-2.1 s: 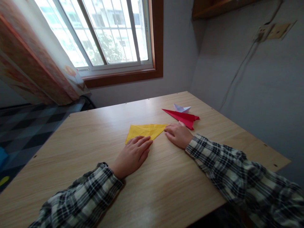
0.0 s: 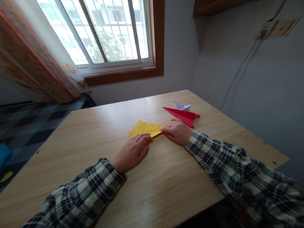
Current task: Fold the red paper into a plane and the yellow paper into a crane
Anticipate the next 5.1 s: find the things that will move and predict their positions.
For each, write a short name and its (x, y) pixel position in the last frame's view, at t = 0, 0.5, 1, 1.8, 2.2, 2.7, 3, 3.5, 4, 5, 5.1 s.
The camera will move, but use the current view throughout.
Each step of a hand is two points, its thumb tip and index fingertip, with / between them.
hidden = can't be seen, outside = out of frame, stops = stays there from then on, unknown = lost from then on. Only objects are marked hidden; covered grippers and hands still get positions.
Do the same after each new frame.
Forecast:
yellow origami paper: (146, 129) (146, 129) (151, 118) (162, 138) (163, 140) (163, 147) (157, 137) (153, 131) (151, 130) (153, 130) (154, 130)
left hand: (148, 147)/(153, 141) (148, 146)/(154, 138) (143, 144)/(146, 128) (148, 147)/(154, 135) (143, 143)/(152, 134) (144, 143)/(152, 141) (143, 141)/(149, 139) (142, 142)/(146, 135) (143, 140)/(145, 138) (145, 143)/(150, 137) (145, 143)/(152, 135)
right hand: (164, 133)/(161, 133) (162, 130)/(162, 132) (167, 120)/(170, 108) (163, 126)/(159, 126) (162, 127)/(159, 128) (161, 130)/(157, 127) (162, 127)/(160, 120) (168, 127)/(162, 126) (166, 131)/(160, 130) (167, 128)/(167, 128) (167, 128)/(168, 128)

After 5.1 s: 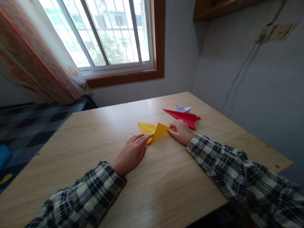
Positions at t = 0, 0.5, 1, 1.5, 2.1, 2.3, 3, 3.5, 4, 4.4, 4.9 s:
left hand: (146, 145)/(153, 137) (147, 146)/(153, 139) (147, 146)/(153, 140) (147, 146)/(153, 140) (148, 148)/(156, 143) (148, 148)/(156, 143) (147, 146)/(151, 142) (148, 147)/(154, 144) stops
right hand: (168, 130)/(169, 129) (169, 130)/(169, 129) (170, 131)/(168, 127) (169, 131)/(163, 126) (160, 142)/(156, 134) (160, 141)/(156, 133) (161, 145)/(155, 139) (161, 147)/(154, 141) (162, 141)/(157, 139) (164, 136)/(161, 137) (167, 131)/(165, 132)

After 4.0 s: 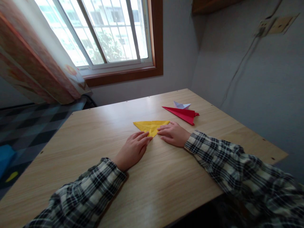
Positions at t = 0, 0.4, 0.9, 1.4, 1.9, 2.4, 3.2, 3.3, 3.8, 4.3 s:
yellow origami paper: (151, 127) (151, 127) (151, 127) (151, 127) (153, 128) (153, 128) (155, 130) stops
right hand: (161, 138)/(157, 136) (163, 132)/(161, 134) (166, 127)/(164, 129) (168, 127)/(168, 124) (167, 127)/(167, 123) (167, 125)/(169, 127) (164, 130)/(169, 133) stops

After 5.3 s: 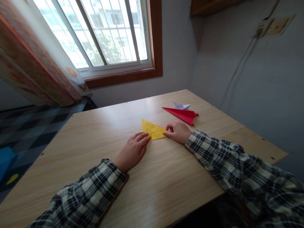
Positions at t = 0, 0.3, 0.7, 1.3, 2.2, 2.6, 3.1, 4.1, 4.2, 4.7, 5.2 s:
yellow origami paper: (153, 130) (153, 130) (154, 130) (148, 126) (154, 137) (154, 137) (155, 137) (161, 128) (162, 128) (160, 130) (159, 133)
left hand: (147, 143)/(152, 138) (147, 143)/(152, 138) (147, 144)/(153, 137) (144, 138)/(137, 121) (147, 140)/(150, 139) (148, 140)/(151, 139) (147, 140)/(150, 138) (154, 123)/(154, 126) (154, 122)/(155, 126) (152, 120)/(160, 122) (157, 124)/(163, 124)
right hand: (163, 133)/(167, 132) (163, 132)/(167, 134) (161, 131)/(165, 129) (163, 128)/(158, 122) (160, 131)/(157, 133) (160, 133)/(157, 135) (159, 137)/(155, 135) (157, 130)/(156, 124) (157, 130)/(156, 124) (162, 126)/(161, 119) (161, 128)/(161, 126)

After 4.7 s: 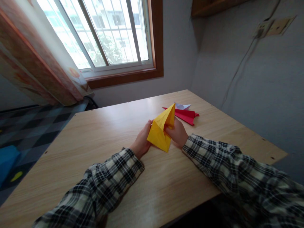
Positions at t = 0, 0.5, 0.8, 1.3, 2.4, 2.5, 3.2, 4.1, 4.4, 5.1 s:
yellow origami paper: (161, 129) (160, 133) (160, 132) (158, 138) (159, 140) (159, 140) (162, 133) (157, 131) (158, 131) (159, 125)
left hand: (153, 120)/(161, 122) (158, 124)/(163, 124) (156, 125)/(162, 124) (155, 122)/(161, 125) (155, 124)/(160, 123) (155, 124)/(160, 123) (160, 128)/(161, 126) (156, 126)/(155, 124) (157, 127)/(156, 125) (153, 124)/(155, 125)
right hand: (163, 126)/(162, 119) (162, 128)/(162, 126) (163, 127)/(162, 122) (163, 131)/(158, 129) (163, 131)/(159, 131) (164, 131)/(159, 131) (167, 127)/(163, 124) (167, 120)/(160, 119) (161, 125)/(158, 124) (165, 121)/(164, 120)

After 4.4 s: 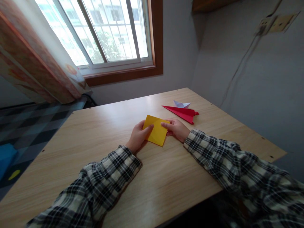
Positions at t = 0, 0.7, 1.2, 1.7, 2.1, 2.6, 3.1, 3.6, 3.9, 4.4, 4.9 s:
yellow origami paper: (156, 130) (158, 123) (159, 122) (159, 121) (159, 121) (160, 119) (160, 119) (157, 117) (157, 116) (157, 118) (159, 120)
left hand: (155, 126)/(154, 123) (152, 122)/(154, 123) (150, 121)/(154, 123) (152, 122)/(153, 122) (154, 123)/(154, 123) (150, 120)/(153, 124) (154, 124)/(154, 124) (151, 121)/(152, 122) (158, 127)/(157, 127) (154, 122)/(156, 126) (157, 124)/(157, 129)
right hand: (159, 124)/(157, 122) (164, 119)/(162, 118) (164, 118)/(162, 117) (162, 121)/(161, 119) (163, 121)/(161, 119) (164, 120)/(162, 118) (163, 120)/(161, 117) (159, 124)/(159, 127) (159, 124)/(159, 126) (157, 126)/(159, 128) (164, 117)/(162, 119)

